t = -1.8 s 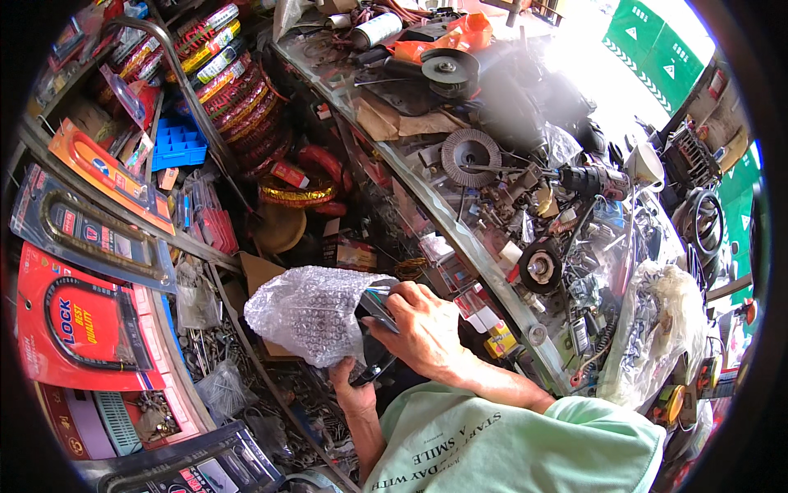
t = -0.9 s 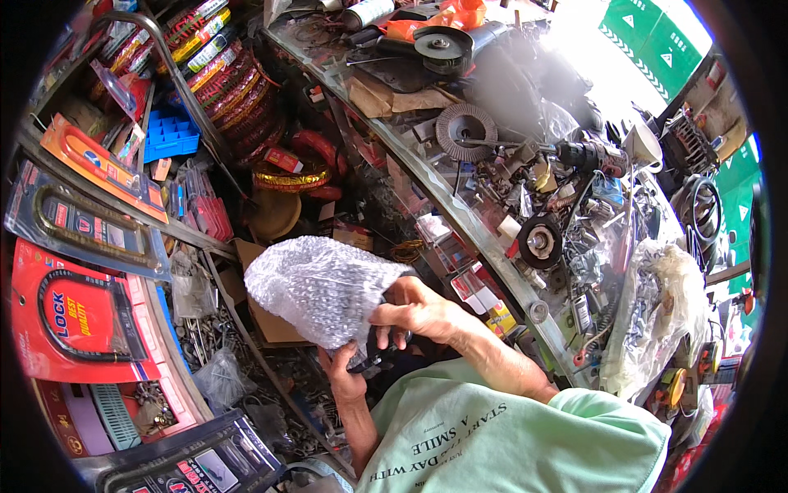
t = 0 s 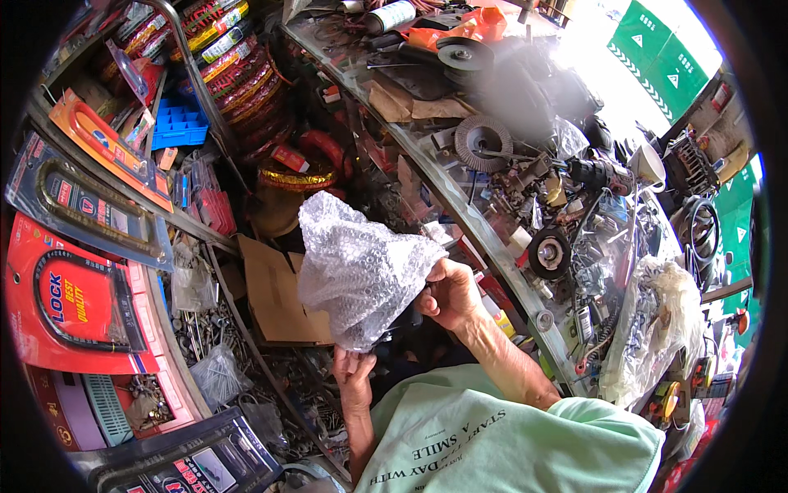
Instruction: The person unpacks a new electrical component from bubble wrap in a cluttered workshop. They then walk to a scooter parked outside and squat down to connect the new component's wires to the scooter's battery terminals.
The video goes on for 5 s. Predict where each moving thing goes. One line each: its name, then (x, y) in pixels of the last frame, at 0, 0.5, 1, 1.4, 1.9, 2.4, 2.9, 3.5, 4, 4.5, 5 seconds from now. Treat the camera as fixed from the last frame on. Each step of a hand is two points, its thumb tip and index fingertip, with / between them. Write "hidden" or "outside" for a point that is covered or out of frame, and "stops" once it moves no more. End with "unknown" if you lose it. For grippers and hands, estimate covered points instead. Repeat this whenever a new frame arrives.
bubble wrap bag: (359, 274) (351, 282) (363, 273) (359, 291) (387, 306) (399, 319) (388, 329) (388, 336) (361, 342) (409, 352) (408, 334)
black plastic component: (400, 314) (392, 302) (396, 296) (374, 288) (378, 318) (403, 322) (395, 334) (387, 333) hidden hidden hidden
left hand: (368, 352)/(352, 329) (345, 357)/(341, 358) (393, 340)/(382, 343) (415, 349)/(416, 345) (391, 345)/(384, 339) (397, 352)/(394, 348) (386, 360)/(387, 363) (383, 360)/(382, 363) (378, 357)/(375, 360) (399, 365)/(397, 367) (431, 329)/(428, 326)
right hand: (430, 272)/(427, 276) (407, 283)/(400, 266) (396, 295)/(396, 280) (382, 310)/(376, 290) (387, 333)/(387, 308) (395, 328)/(390, 326) (384, 347)/(404, 343) (408, 315)/(407, 292) (383, 363)/(378, 338) (401, 377)/(376, 344) (430, 345)/(431, 337)

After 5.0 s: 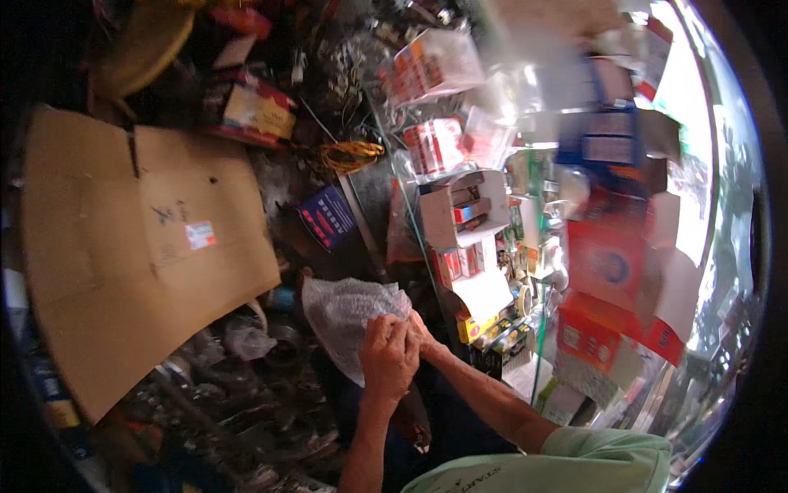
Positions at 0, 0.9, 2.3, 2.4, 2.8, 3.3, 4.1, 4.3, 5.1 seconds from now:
bubble wrap bag: (351, 318) (383, 199) hidden hidden hidden hidden (404, 132) (404, 132) hidden
blue Honda parts box: (326, 217) (326, 217) (326, 217) (326, 217) (313, 207) (334, 215) (373, 186) (376, 185) (385, 195)
left hand: (410, 335)/(406, 328) (397, 229)/(379, 218) (304, 229)/(282, 223) (313, 235)/(293, 231) (334, 248)/(312, 235) (310, 235)/(292, 237) (366, 219)/(378, 184) (373, 213)/(385, 182) (354, 282)/(335, 273)
right hand: (382, 331)/(382, 314) (423, 242)/(420, 231) (419, 164)/(413, 156) (395, 165)/(398, 161) (307, 232)/(333, 182) (347, 226)/(370, 190) (419, 203)/(408, 200) (417, 202)/(417, 206) (363, 272)/(354, 274)

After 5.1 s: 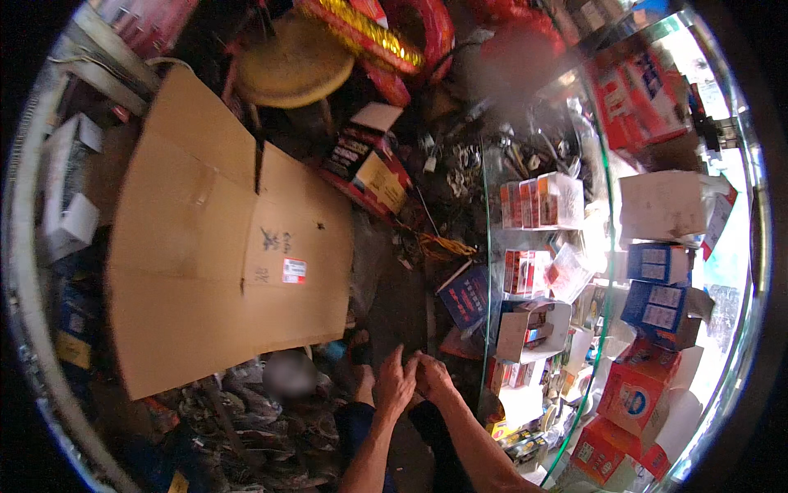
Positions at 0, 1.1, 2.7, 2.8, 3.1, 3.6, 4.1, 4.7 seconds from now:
left hand: (415, 363)/(400, 349) (314, 434)/(304, 412) unknown

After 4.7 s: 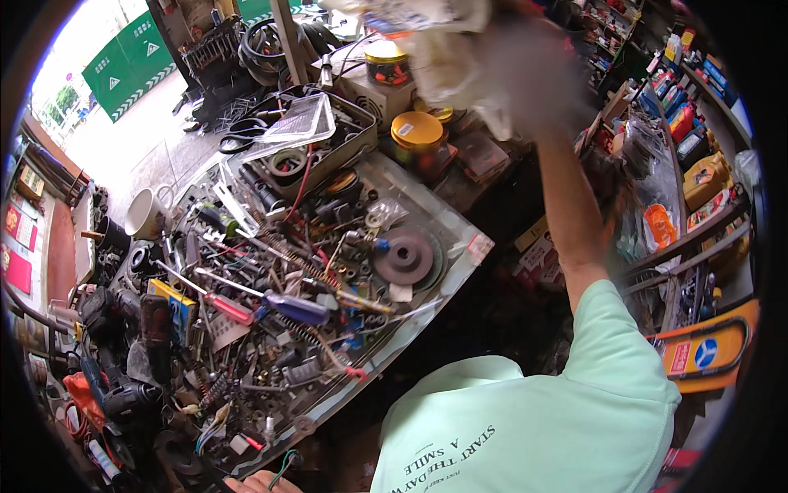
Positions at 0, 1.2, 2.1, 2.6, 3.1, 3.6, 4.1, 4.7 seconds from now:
round black switch with wires: (228, 478) (372, 490) hidden hidden hidden hidden hidden hidden
white printed plastic bag: (443, 43) (527, 117) (554, 143) (555, 203) (552, 227) (543, 206) (564, 148) (571, 132)
left hand: outside (385, 484)/(407, 459) (306, 393)/(346, 396) (345, 382)/(395, 326) (488, 149)/(504, 157) (505, 85)/(511, 101) (538, 40)/(540, 50) (557, 32)/(557, 40)
right hand: (480, 30)/(478, 10) (534, 135)/(536, 130) (569, 181)/(570, 179) (559, 219)/(563, 219) (554, 236)/(559, 238) (551, 218)/(557, 219) (573, 154)/(576, 158) (575, 136)/(578, 141)

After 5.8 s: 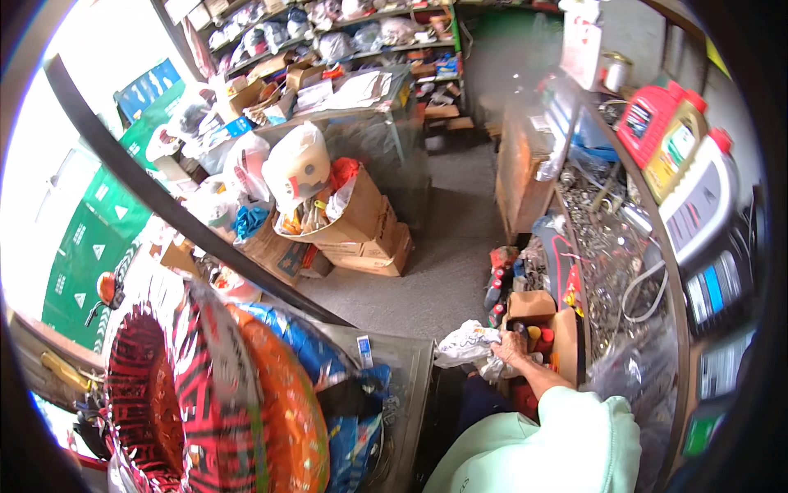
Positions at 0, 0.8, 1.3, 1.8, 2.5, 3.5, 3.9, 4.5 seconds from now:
round black switch with wires: hidden hidden (395, 204) (316, 209) (219, 287) (153, 336) (115, 336) (97, 319)
white printed plastic bag: (470, 348) (469, 271) (456, 231) (406, 241) (273, 273) (176, 281) (160, 278) (138, 252)
left hand: outside outside (381, 197)/(397, 219) (329, 201)/(332, 200) (230, 274)/(227, 280) (163, 326)/(156, 332) (122, 328)/(120, 334) (99, 315)/(95, 320)
right hand: (494, 344)/(499, 340) (486, 269)/(492, 265) (466, 226)/(471, 224) (424, 238)/(426, 237) (290, 252)/(290, 253) (184, 274)/(186, 274) (168, 267)/(169, 265) (143, 240)/(144, 240)

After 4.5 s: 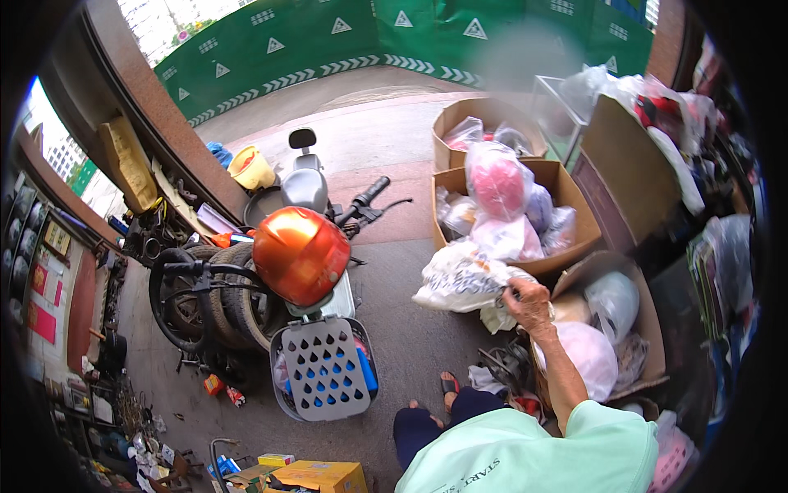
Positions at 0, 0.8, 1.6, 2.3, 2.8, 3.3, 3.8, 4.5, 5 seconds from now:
round black switch with wires: (217, 458) (204, 326) hidden hidden hidden hidden hidden (288, 61) (264, 91)
white printed plastic bag: (468, 282) (406, 151) (336, 175) (350, 141) (383, 109) (383, 89) (392, 66) (362, 68) (288, 95)
left hand: outside (234, 388)/(208, 383) (333, 327)/(303, 337) (329, 129)/(307, 138) (318, 63)/(318, 64) (337, 46)/(340, 46) (363, 31)/(366, 32) (295, 61)/(293, 61) (268, 91)/(266, 93)
right hand: (509, 290)/(511, 287) (424, 162)/(427, 161) (359, 172)/(364, 172) (371, 138)/(372, 140) (390, 113)/(394, 116) (391, 91)/(395, 94) (386, 69)/(390, 70) (362, 70)/(364, 71) (300, 90)/(299, 91)

